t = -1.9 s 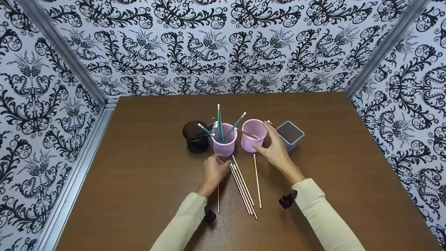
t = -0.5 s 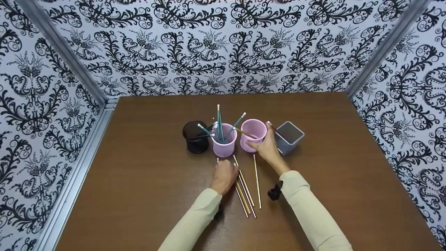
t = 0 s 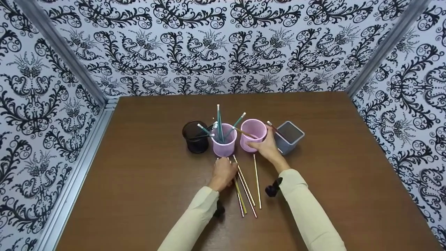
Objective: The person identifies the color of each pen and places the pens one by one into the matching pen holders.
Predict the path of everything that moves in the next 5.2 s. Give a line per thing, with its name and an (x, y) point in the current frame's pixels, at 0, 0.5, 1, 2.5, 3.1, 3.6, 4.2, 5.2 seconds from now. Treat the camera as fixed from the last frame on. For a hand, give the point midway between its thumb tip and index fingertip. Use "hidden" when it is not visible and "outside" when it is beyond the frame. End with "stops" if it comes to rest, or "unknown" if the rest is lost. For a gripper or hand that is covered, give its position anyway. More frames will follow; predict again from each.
yellow pencil: (239, 190) (237, 177) (240, 146) (247, 135) stops
yellow pencil: (245, 181) (245, 181) (245, 181) (245, 181) (245, 181) (245, 181) (245, 182) (249, 172)
left hand: (235, 169) (234, 164) (240, 133) (246, 131) (240, 138) (238, 163) (238, 160) (251, 151)

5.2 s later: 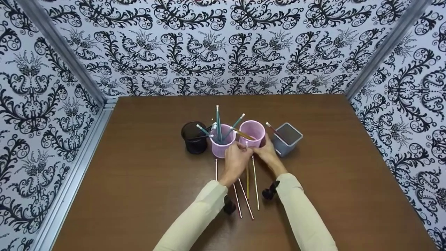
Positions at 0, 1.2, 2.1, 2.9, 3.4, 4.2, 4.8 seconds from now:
yellow pencil: (247, 173) (246, 123) (246, 133) (242, 130) stops
red pencil: (217, 171) (217, 171) (217, 171) (217, 171) (217, 171) (217, 171) (218, 185)
left hand: (249, 152) (240, 110) (244, 129) (245, 133) (233, 150) (214, 173) (218, 178)
right hand: (256, 141) (254, 141) (254, 141) (255, 143) (255, 149) (292, 156) (293, 146)

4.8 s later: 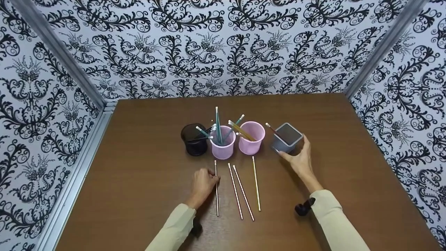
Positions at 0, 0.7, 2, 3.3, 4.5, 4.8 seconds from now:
red pencil: (217, 188) (214, 187) (267, 126) (277, 135) (274, 133) (274, 133)
left hand: (218, 179) (221, 179) (267, 130) (276, 134) (272, 144) (261, 152)

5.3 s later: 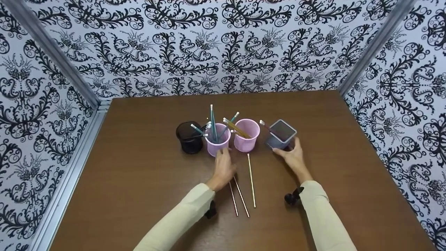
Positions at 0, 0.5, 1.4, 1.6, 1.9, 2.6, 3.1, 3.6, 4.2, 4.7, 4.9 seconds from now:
red pencil: (232, 192) (232, 192) (230, 186) (232, 185) (237, 181) (257, 138) (268, 123) (270, 127) (271, 131) (272, 132) hidden
left hand: (233, 160) (228, 167) (228, 168) (234, 164) (241, 159) (260, 130) (261, 111) (265, 117) (270, 128) (267, 133) (259, 143)

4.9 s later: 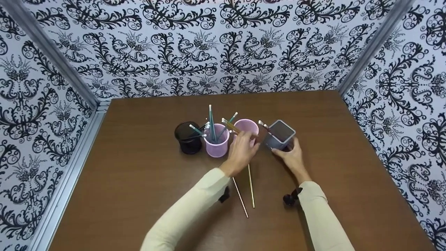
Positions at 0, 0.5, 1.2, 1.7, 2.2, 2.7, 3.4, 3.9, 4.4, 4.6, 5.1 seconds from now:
red pencil: (238, 192) (238, 192) (234, 188) (229, 189) (233, 180) (252, 145) (275, 123) (274, 127) (272, 129) (272, 130) hidden
left hand: (258, 143) (233, 161) (228, 171) (227, 171) (240, 160) (258, 133) (267, 108) (264, 119) (267, 128) (267, 128) (254, 143)
right hand: (281, 144) (281, 144) (282, 144) (282, 144) (282, 144) (281, 144) (281, 144) (281, 144) (281, 144) (282, 144) (288, 151)

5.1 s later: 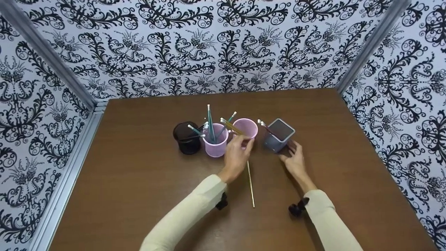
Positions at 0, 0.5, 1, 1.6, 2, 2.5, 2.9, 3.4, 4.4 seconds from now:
yellow pencil: (250, 181) (250, 181) (250, 181) (250, 180) (250, 180) (251, 183) (260, 175) (262, 147) (252, 125)
left hand: (254, 142) (245, 146) (246, 139) stops
right hand: (288, 150) (270, 162) (253, 165) (249, 169) (249, 171) (251, 173) (258, 165) (262, 141) (253, 124)

